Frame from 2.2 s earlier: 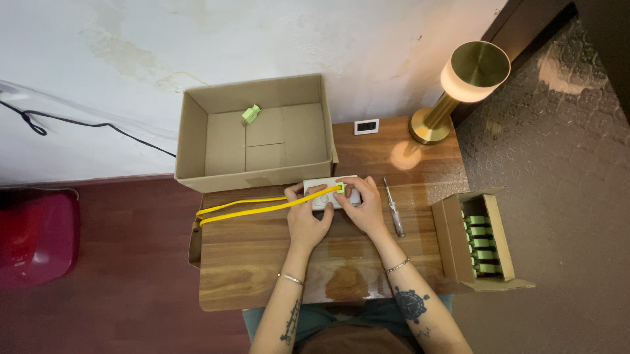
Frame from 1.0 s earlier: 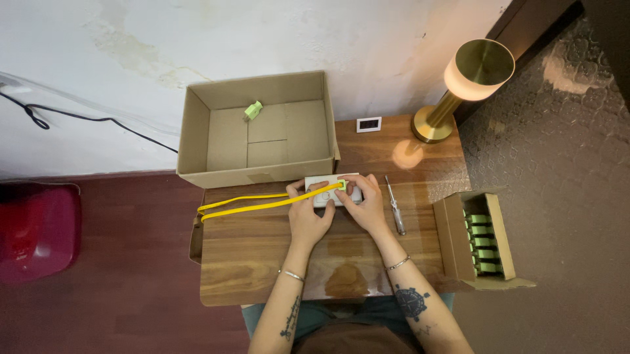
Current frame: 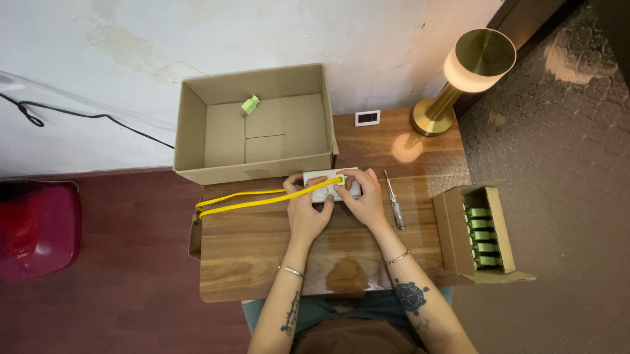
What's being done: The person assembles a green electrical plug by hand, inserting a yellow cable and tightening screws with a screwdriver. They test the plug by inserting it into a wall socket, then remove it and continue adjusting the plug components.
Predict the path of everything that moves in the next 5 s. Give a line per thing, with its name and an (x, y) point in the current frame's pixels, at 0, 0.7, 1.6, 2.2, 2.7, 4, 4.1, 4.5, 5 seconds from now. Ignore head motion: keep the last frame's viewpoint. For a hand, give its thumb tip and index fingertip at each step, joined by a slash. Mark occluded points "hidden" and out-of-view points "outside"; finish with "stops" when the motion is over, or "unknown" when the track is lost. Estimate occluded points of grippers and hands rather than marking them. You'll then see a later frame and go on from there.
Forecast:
left hand: (332, 196)/(325, 179) (334, 197)/(326, 178) (333, 196)/(326, 180) (332, 196)/(326, 179) (332, 196)/(327, 179) (328, 191)/(319, 173) (323, 187)/(316, 172) (323, 187)/(315, 173) (324, 188)/(310, 183)

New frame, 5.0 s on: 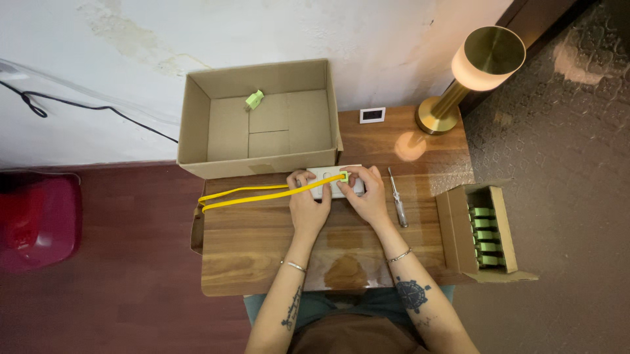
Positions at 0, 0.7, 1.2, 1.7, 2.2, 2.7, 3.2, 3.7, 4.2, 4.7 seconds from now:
left hand: (327, 185)/(314, 180) (328, 185)/(313, 181) (328, 185)/(314, 181) (327, 185)/(314, 182) (327, 184)/(313, 181) (328, 184)/(313, 181) (328, 184)/(313, 180) (331, 184)/(315, 180) (340, 192)/(327, 171) (342, 195)/(329, 169)

